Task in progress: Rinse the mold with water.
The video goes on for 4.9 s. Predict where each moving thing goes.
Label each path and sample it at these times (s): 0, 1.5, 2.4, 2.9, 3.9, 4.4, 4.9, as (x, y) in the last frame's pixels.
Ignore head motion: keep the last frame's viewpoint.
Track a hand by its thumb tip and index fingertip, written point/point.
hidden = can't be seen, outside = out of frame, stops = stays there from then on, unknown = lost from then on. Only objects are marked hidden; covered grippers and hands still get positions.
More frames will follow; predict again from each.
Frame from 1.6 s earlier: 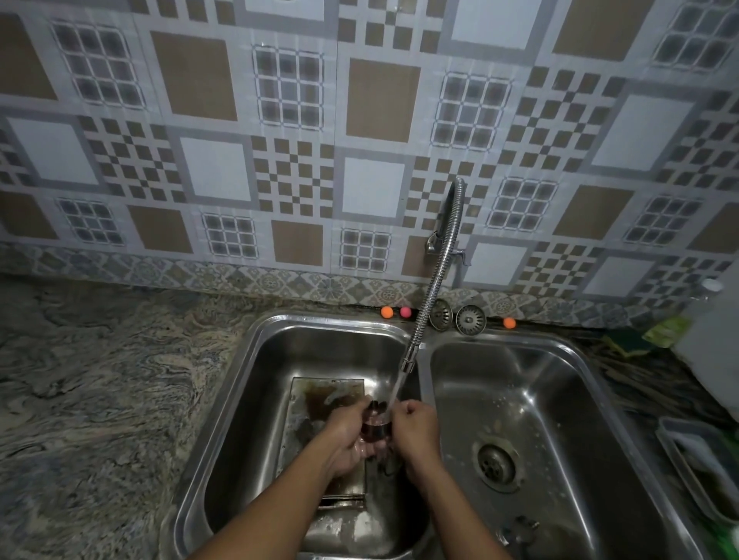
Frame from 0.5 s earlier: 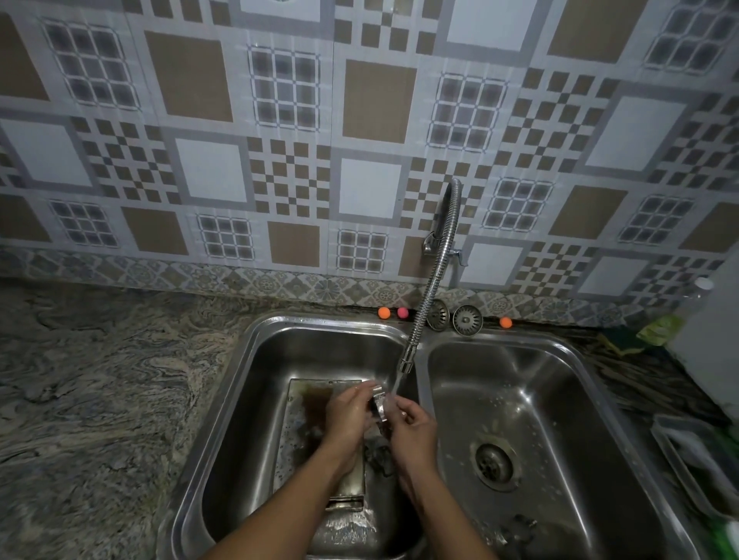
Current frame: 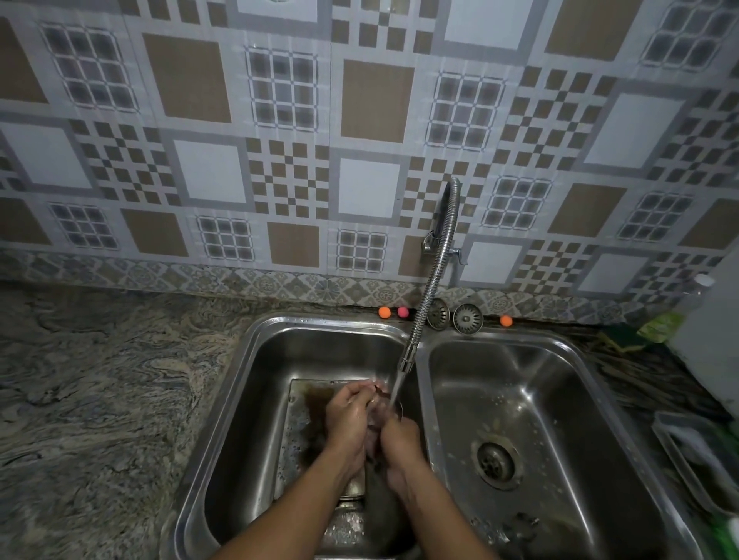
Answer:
small metal cookie-cutter mold: (380, 410) (380, 399) (478, 398) (509, 425) (481, 498) stops
left hand: (373, 391)/(376, 387) (377, 399)/(373, 390) (465, 401)/(466, 393) (500, 428)/(497, 414) (487, 441)/(492, 438) (388, 435)/(396, 449) (374, 413)/(389, 429)
right hand: (376, 405)/(364, 416) (393, 400)/(386, 381) (501, 390)/(475, 400) (529, 427)/(523, 410) (494, 444)/(481, 442) (402, 416)/(396, 422) (379, 419)/(371, 429)

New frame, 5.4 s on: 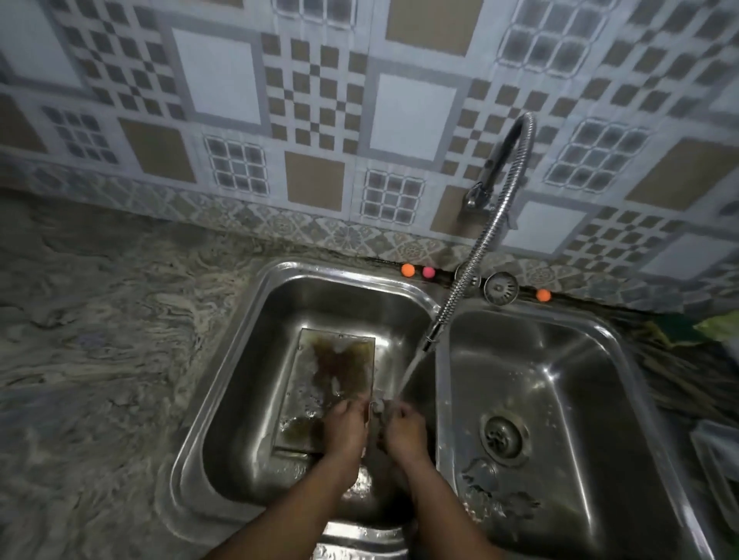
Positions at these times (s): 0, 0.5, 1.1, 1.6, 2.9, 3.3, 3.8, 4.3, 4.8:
small metal cookie-cutter mold: (380, 416) (394, 405) (398, 387) (400, 381) (400, 367) (394, 372) (414, 373) (399, 366) (445, 381)
left hand: (363, 396)/(375, 399) (392, 382)/(400, 389) (405, 367)/(412, 376) (399, 361)/(408, 365) (395, 380)/(390, 362) (384, 365)/(384, 363) (413, 367)/(418, 357) (386, 343)/(404, 370) (442, 377)/(457, 377)
right hand: (393, 407)/(375, 420) (405, 390)/(401, 392) (413, 363)/(391, 386) (378, 398)/(383, 395) (406, 378)/(411, 383) (401, 390)/(395, 380) (419, 378)/(410, 385) (406, 362)/(413, 354) (450, 365)/(450, 377)

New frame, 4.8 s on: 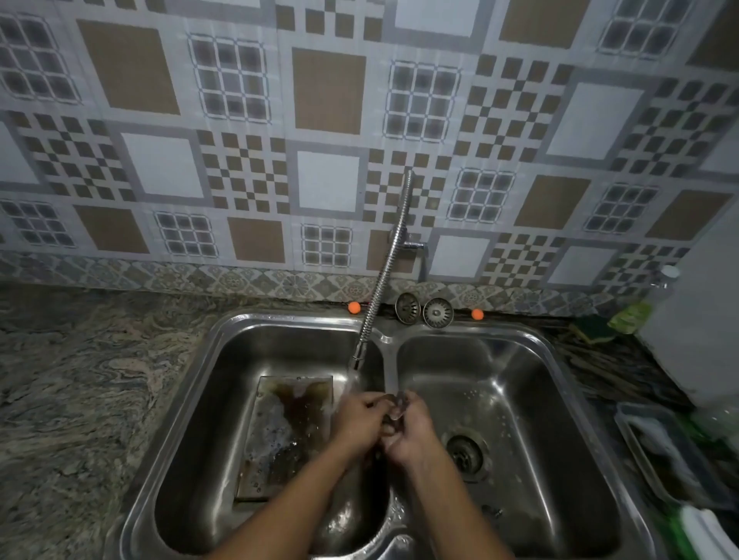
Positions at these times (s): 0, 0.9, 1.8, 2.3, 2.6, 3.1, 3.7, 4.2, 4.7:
small metal cookie-cutter mold: (395, 411) (446, 439) (460, 528) (460, 528) (460, 528) (460, 528) hidden hidden hidden
small metal cookie-cutter mold: (352, 459) (352, 459) hidden hidden hidden (351, 444) (357, 411) (370, 407) (355, 393)
left hand: (386, 403)/(397, 400) (446, 440)/(447, 421) (410, 410)/(417, 413) (354, 416)/(369, 422) unknown
right hand: (392, 392)/(391, 401) (469, 433)/(457, 434) (428, 402)/(418, 398) (357, 412)/(345, 426) unknown

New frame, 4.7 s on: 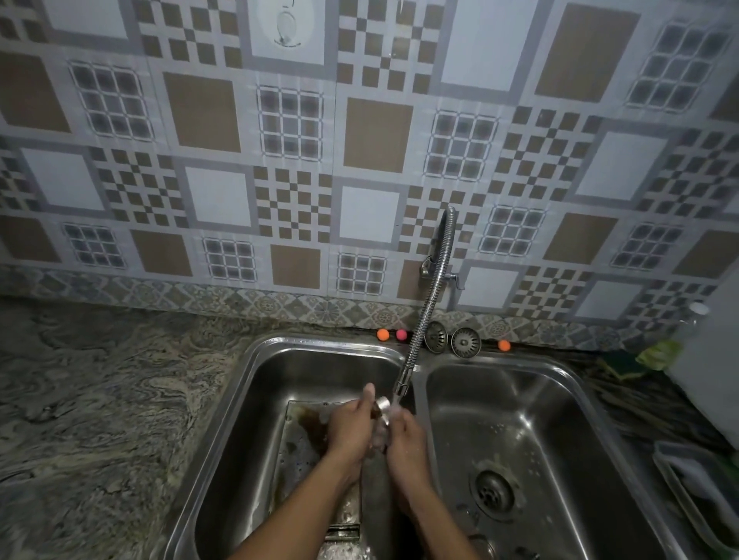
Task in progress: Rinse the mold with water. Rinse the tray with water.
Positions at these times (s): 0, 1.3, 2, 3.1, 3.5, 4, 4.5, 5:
small metal cookie-cutter mold: (383, 410) (398, 415) (395, 420) (543, 447) (573, 482) (548, 512) (560, 546) hidden
left hand: (376, 386)/(386, 411) (403, 421)/(402, 402) (390, 422)/(390, 420) (526, 450)/(534, 448) (557, 487)/(561, 482) (542, 525)/(533, 510) (551, 511)/(544, 515) (409, 437)/(412, 439)
right hand: (393, 400)/(375, 419) (400, 416)/(403, 415) (398, 405)/(399, 414) (548, 439)/(546, 463) (576, 475)/(568, 480) (558, 519)/(546, 520) (558, 521)/(549, 515) (421, 442)/(415, 452)

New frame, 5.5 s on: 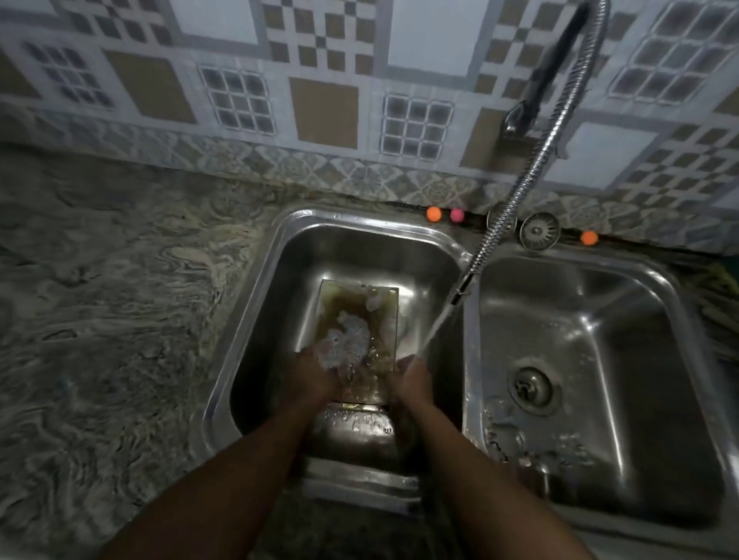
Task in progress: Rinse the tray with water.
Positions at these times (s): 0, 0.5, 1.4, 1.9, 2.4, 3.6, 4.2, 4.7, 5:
rectangular tarnished metal tray: (356, 343) (350, 342) (404, 338) (394, 343) (390, 351) (390, 338) (424, 327) (434, 307) (461, 297)
left hand: (340, 370)/(328, 358) (305, 366)/(302, 366) (354, 362)/(356, 350) (372, 373)/(377, 349) (375, 382)/(373, 353) (380, 379)/(379, 335) (387, 315)/(386, 293) (415, 321)/(411, 287) (446, 311)/(455, 267)
right hand: (384, 365)/(393, 367) (371, 352)/(382, 351) (439, 360)/(446, 339) (441, 366)/(436, 348) (441, 380)/(432, 369) (405, 314)/(414, 302) (406, 300)/(412, 279) (458, 345)/(455, 341) (464, 335)/(465, 325)

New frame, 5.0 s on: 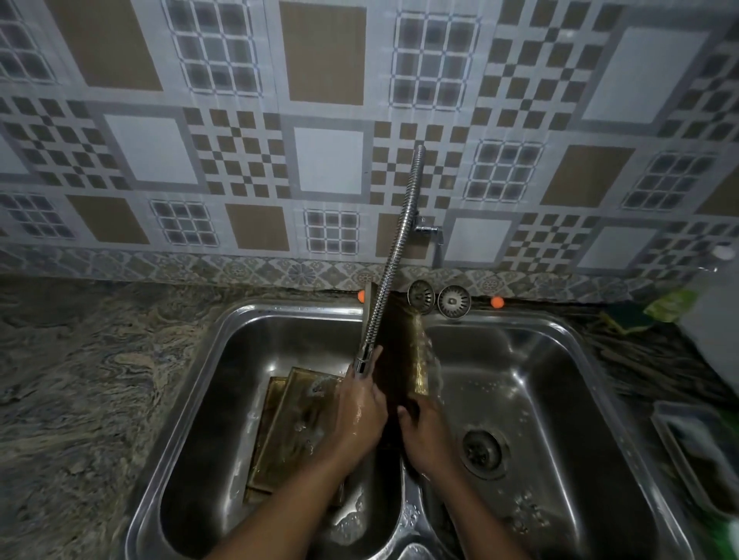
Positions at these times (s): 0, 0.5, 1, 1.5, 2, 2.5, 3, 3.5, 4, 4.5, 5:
rectangular tarnished metal tray: (395, 367) (377, 378) (352, 384) (361, 397) (359, 420) (365, 421) (372, 399) (347, 382) (380, 371) (442, 368) (364, 410)
left hand: (372, 382)/(376, 341) (365, 400)/(346, 362) (377, 375)/(373, 365) (332, 382)/(322, 348) (331, 418)/(314, 391) (334, 417)/(330, 385) (328, 390)/(327, 360) (322, 375)/(309, 346) (375, 370)/(363, 343) (426, 395)/(432, 365) (346, 430)/(339, 393)
right hand: (398, 404)/(400, 394) (418, 405)/(408, 399) (360, 412)/(360, 383) (343, 419)/(328, 389) (363, 402)/(381, 380) (341, 374)/(345, 369) (360, 375)/(377, 355) (379, 368)/(396, 361) (384, 363)/(392, 353) (468, 356)/(456, 345) (394, 398)/(402, 363)

